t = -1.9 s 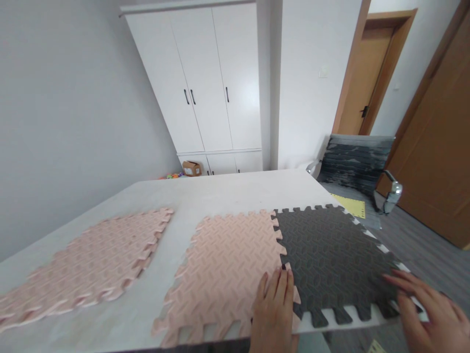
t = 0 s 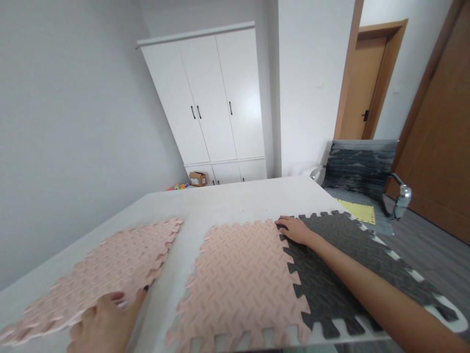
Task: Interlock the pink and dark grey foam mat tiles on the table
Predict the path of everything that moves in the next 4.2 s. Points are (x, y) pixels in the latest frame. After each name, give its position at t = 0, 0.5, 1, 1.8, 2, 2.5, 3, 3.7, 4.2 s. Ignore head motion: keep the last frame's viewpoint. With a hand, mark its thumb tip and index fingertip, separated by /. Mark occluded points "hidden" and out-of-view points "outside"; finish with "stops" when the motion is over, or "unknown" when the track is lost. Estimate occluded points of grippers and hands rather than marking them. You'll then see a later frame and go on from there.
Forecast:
pink foam mat tile: hidden hidden (257, 202) (304, 194) (301, 194) (301, 194) (298, 198) stops
right hand: (282, 230)/(276, 224) (282, 229)/(278, 223) (301, 187)/(292, 194) (338, 197)/(341, 197) (335, 200)/(337, 198) (334, 201)/(336, 200) (335, 207)/(341, 205) (331, 210)/(333, 212) (319, 212)/(324, 211)

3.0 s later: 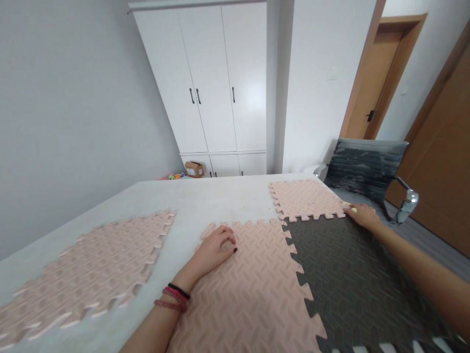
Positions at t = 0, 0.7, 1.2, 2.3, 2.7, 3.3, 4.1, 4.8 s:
right hand: (345, 209)/(350, 208) (341, 213)/(342, 215) (328, 214)/(333, 214) (315, 227)/(303, 220) (298, 229)/(292, 227) (332, 224)/(328, 218) (339, 223)/(331, 216) (343, 225)/(326, 215)

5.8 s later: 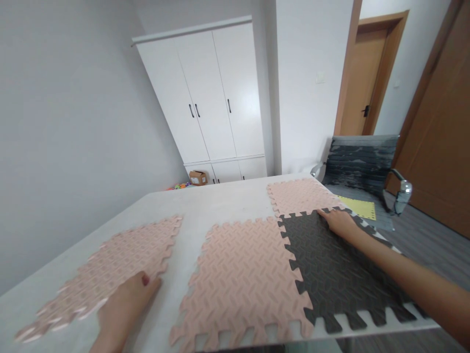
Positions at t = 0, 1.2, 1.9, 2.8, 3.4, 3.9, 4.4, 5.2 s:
pink foam mat tile: (119, 263) (254, 206) (244, 204) stops
left hand: (158, 275)/(149, 286) (217, 224)/(220, 222) (212, 223)/(216, 221) (216, 222)/(216, 222) (217, 223)/(214, 223) (224, 229)/(229, 226) (227, 231)/(230, 227) (227, 232)/(230, 224)
right hand: (331, 218)/(318, 210) (304, 216)/(306, 215) (273, 211)/(275, 209) (271, 213)/(274, 209) (272, 213)/(274, 209) (255, 223)/(251, 221) (245, 229)/(243, 228) (272, 208)/(269, 205)

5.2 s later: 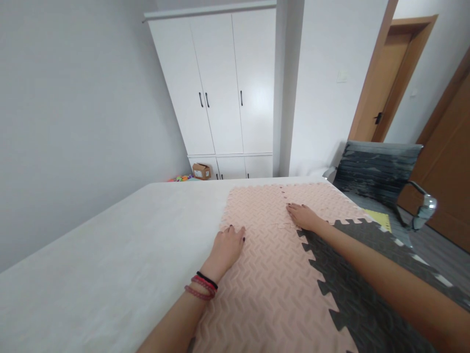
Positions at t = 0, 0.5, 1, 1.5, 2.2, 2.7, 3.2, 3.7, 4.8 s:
left hand: (242, 237)/(244, 228) (240, 236)/(235, 221) stops
right hand: (291, 213)/(286, 209) (334, 202)/(336, 196) (334, 201)/(340, 197) (285, 198)/(283, 194) (282, 188)/(280, 185) (282, 188)/(281, 186) (279, 191)/(281, 186) (281, 196)/(283, 186) (291, 224)/(290, 207)

